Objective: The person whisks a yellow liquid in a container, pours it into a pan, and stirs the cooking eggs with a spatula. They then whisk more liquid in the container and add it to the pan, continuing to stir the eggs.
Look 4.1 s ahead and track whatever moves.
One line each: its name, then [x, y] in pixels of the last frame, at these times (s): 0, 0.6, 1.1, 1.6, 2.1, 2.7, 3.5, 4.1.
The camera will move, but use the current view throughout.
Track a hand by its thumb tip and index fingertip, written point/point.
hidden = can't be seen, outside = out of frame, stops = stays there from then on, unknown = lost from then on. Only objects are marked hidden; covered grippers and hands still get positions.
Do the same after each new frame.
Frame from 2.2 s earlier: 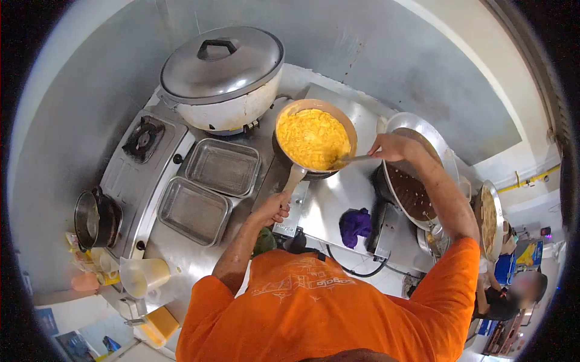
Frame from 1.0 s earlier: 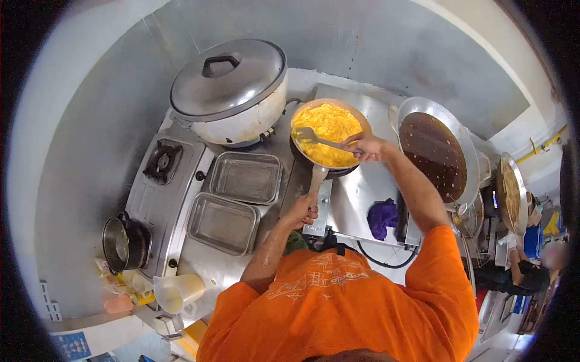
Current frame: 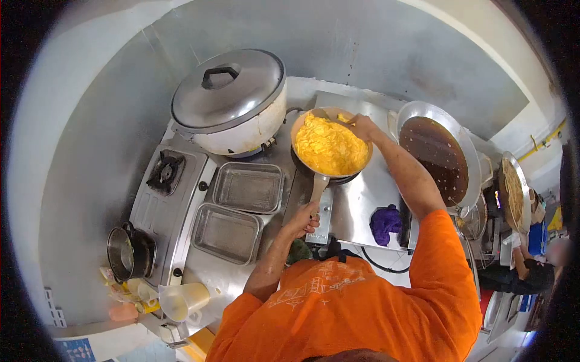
grey slotted spatula: [341, 123] [347, 161] [352, 133] [342, 141] [371, 147] [345, 139] [340, 132] [324, 151]
right hand: [347, 127]/[347, 123] [369, 159]/[367, 157] [381, 127]/[378, 123] [361, 140]/[362, 137] [388, 133]/[388, 129] [368, 132]/[366, 130] [355, 124]/[355, 118] [344, 150]/[343, 150]

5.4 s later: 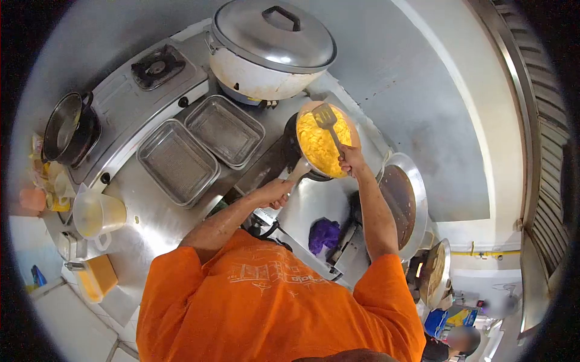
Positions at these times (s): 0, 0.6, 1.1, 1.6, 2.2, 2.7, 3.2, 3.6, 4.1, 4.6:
grey slotted spatula: [333, 133] [363, 145] [335, 138] [339, 155] [348, 139] [328, 141] [358, 138] [333, 132] [336, 132] [363, 164]
tan frying pan with long handle: [326, 140] [327, 138] [327, 139] [327, 140] [331, 140] [333, 136] [334, 140] [335, 139] [336, 141] [337, 145]
right hand: [341, 143]/[339, 151] [373, 156]/[375, 156] [351, 150]/[344, 139] [350, 167]/[347, 161] [381, 129]/[375, 133] [360, 150]/[353, 158] [402, 133]/[395, 147] [364, 136]/[355, 143] [368, 131]/[360, 139] [406, 144]/[396, 159]

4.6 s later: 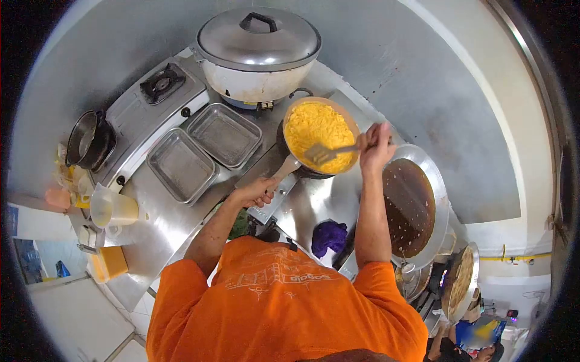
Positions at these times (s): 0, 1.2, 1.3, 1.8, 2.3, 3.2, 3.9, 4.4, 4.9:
grey slotted spatula: [337, 151] [327, 139] [332, 136] [345, 153] [341, 154] [350, 166] [326, 164] [353, 148] [336, 134]
tan frying pan with long handle: [321, 137] [318, 136] [316, 137] [314, 133] [312, 131] [311, 131] stops
right hand: [386, 123]/[378, 143] [349, 135]/[346, 142] [371, 115]/[366, 127] [381, 137]/[376, 146] [355, 166]/[359, 162] [375, 179]/[373, 170] [336, 177]/[339, 169] [375, 161]/[376, 156] [355, 147]/[355, 144]

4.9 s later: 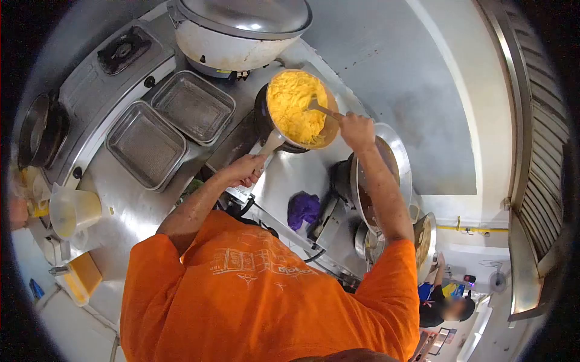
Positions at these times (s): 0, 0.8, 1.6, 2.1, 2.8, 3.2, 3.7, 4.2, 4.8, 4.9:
grey slotted spatula: [324, 111] [343, 126] [318, 113] [329, 128] [350, 104] [320, 101] [344, 106] [333, 112] [318, 119] [329, 120]
right hand: [343, 126]/[342, 122] [363, 144]/[361, 140] [344, 125]/[339, 117] [357, 139]/[354, 136] [370, 113]/[365, 110] [348, 104]/[349, 105] [372, 114]/[373, 114] [359, 125]/[361, 126] [334, 139]/[332, 138] [346, 140]/[343, 141]

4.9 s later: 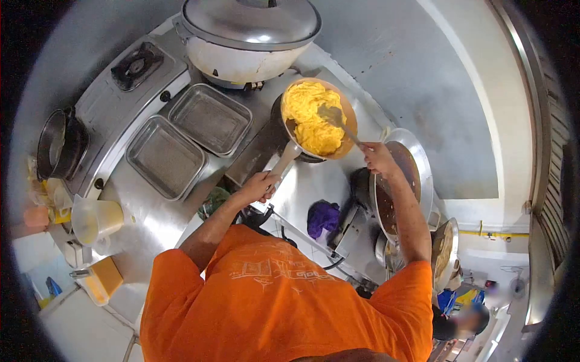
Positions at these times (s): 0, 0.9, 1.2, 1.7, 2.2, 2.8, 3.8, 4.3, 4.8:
grey slotted spatula: [344, 129] [325, 127] [347, 128] [306, 107] [359, 126] [333, 137] [322, 142] [319, 137] [321, 151]
left hand: [276, 176]/[280, 181] [272, 183]/[268, 193] [269, 185]/[266, 195] [269, 187]/[265, 196] [270, 188]/[266, 195] [246, 210]/[244, 217] stops
right hand: [362, 150]/[360, 151] [348, 144]/[345, 142] [367, 143]/[365, 135] [335, 124]/[327, 115] [381, 134]/[379, 131] [351, 157]/[349, 151] [341, 161]/[340, 155] [339, 153]/[337, 149] [344, 167]/[343, 157]

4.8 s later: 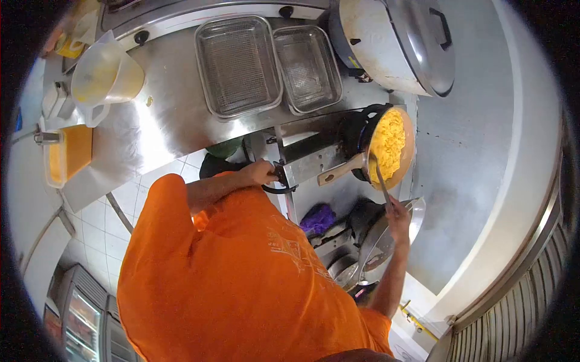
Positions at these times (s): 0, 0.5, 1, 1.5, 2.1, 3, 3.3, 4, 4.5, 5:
grey slotted spatula: [382, 181] [404, 182] [416, 190] [416, 191] [412, 187] [399, 183] [402, 204] [389, 171] [408, 179] [423, 164]
left hand: [278, 179]/[270, 178] [346, 168]/[340, 182] [350, 168]/[339, 179] [348, 170]/[339, 178] [348, 172]/[340, 179] [349, 172]/[340, 179] [350, 174]/[340, 180] [347, 174]/[339, 180] [349, 174]/[339, 179] [352, 168]/[343, 174]
right hand: [390, 208]/[393, 199] [409, 211]/[409, 206] [423, 215]/[422, 210] [424, 218]/[424, 213] [411, 210]/[411, 209] [397, 201]/[395, 197] [412, 220]/[411, 218] [390, 197]/[388, 190] [405, 195]/[401, 187] [416, 178]/[422, 172]

